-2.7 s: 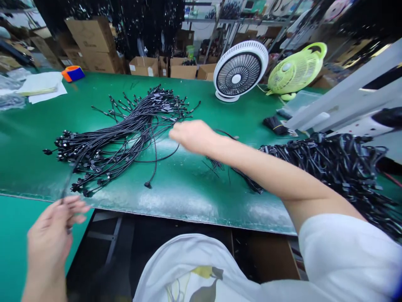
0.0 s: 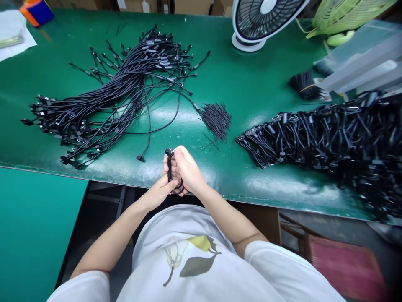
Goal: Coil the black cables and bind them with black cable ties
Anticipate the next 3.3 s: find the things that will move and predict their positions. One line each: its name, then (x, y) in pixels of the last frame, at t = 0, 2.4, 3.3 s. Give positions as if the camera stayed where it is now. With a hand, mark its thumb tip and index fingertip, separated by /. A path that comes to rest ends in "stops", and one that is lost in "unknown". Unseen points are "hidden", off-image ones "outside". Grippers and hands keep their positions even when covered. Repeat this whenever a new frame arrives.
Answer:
black cable: (171, 170) (174, 185) (192, 164)
right hand: (175, 148)/(172, 156) (177, 188)/(179, 185) (243, 158)/(241, 158)

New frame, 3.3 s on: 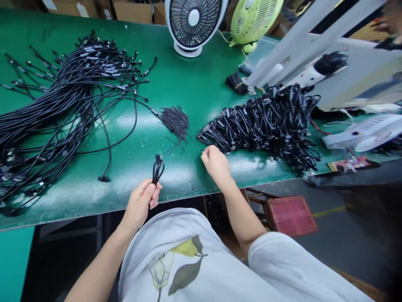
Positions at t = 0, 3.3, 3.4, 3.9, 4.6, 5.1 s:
black cable: (157, 173) (149, 160) (155, 159) (157, 163) (154, 170) (155, 173)
left hand: (157, 182)/(159, 186) (163, 177)/(161, 164) (163, 178)/(162, 167) (164, 178)/(157, 155) (149, 173)/(148, 160) (149, 177)/(149, 162)
right hand: (204, 153)/(204, 154) (153, 174)/(156, 177) (154, 171)/(158, 176) (156, 166)/(153, 166) (158, 174)/(154, 169) (155, 181)/(153, 172)

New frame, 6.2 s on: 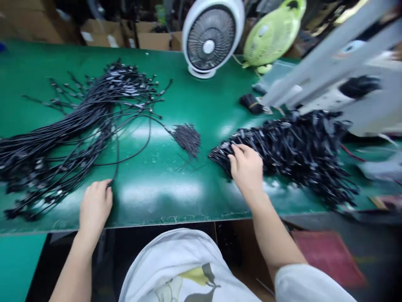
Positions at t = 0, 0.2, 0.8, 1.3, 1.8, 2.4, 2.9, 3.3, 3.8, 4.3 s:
black cable: hidden hidden (76, 152) (65, 155) (79, 176) (101, 186) (99, 190) (128, 202) (138, 204) (146, 211)
left hand: (110, 188)/(111, 182) (101, 183)/(106, 177) (83, 176)/(75, 162) outside (12, 223)/(31, 207) (38, 207)/(46, 202) (69, 198)/(81, 185) (118, 213)/(134, 212) (135, 208)/(140, 220) (143, 212)/(152, 216)
right hand: (227, 156)/(226, 146) (176, 165)/(170, 159) (93, 123)/(95, 129) (139, 94)/(143, 94) (150, 159)/(151, 158) (174, 161)/(167, 160) (176, 205)/(163, 205) (131, 201)/(130, 193) (142, 186)/(137, 191) (138, 191)/(143, 192)

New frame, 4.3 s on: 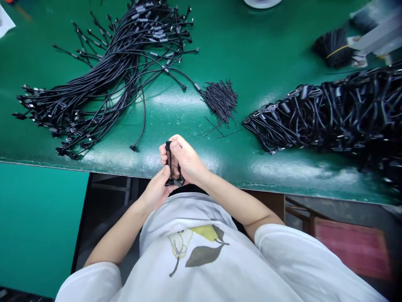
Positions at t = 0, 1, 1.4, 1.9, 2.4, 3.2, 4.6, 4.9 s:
black cable: (172, 164) (181, 170) (185, 163) (185, 163) (183, 162) (182, 183) (192, 158) (177, 154)
black cable tie: hidden hidden hidden hidden hidden hidden (206, 149) (172, 153)
left hand: (170, 164)/(177, 170) (184, 172)/(189, 184) (185, 179)/(179, 169) (188, 178)/(181, 165) (188, 171)/(189, 171) (189, 176)/(187, 185) (193, 162)/(194, 155) (179, 157)/(181, 156)
right hand: (168, 140)/(170, 146) (169, 134)/(170, 154) (183, 126)/(182, 141) (183, 123)/(181, 140) (175, 134)/(179, 145) (189, 176)/(194, 174) (212, 155)/(212, 155) (185, 161)/(181, 160)

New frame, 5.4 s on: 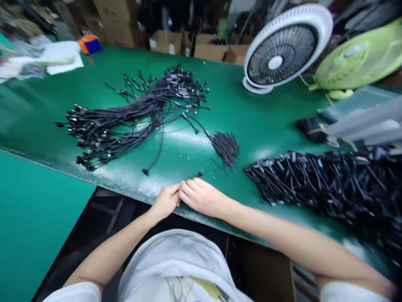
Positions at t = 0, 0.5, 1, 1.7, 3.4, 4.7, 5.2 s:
black cable: hidden hidden hidden hidden (171, 125) (89, 21) (181, 31)
left hand: (182, 191)/(183, 197) (186, 194)/(184, 192) (176, 189)/(188, 186) (196, 184)/(194, 183) (161, 147)/(161, 154) (123, 126)/(129, 127) (118, 168)/(125, 166)
right hand: (184, 194)/(184, 191) (187, 189)/(186, 193) (181, 175)/(189, 183) (185, 188)/(188, 189) (206, 168)/(205, 151) unknown

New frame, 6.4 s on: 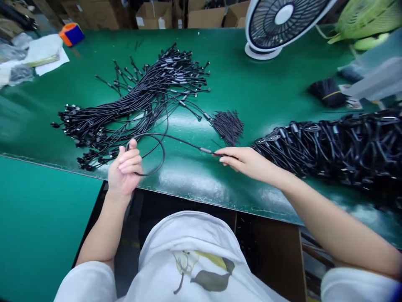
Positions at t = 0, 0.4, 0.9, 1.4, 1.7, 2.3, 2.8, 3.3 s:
black cable: (160, 141) (178, 160) (185, 165) (191, 167) (195, 177) (190, 173) (188, 196) (189, 169)
left hand: (125, 145)/(132, 142) (177, 167)/(181, 170) (181, 173)/(182, 183) (198, 183)/(196, 181) (194, 174)/(200, 185) (192, 171)/(192, 182) (200, 189)/(194, 200) (191, 169)/(190, 178)
right hand: (221, 157)/(215, 153) (190, 181)/(192, 182) (197, 149)/(195, 161) (195, 144)/(186, 144) (196, 143)/(188, 152) (198, 160)/(188, 160) (196, 193)/(200, 189) (233, 141)/(234, 142)

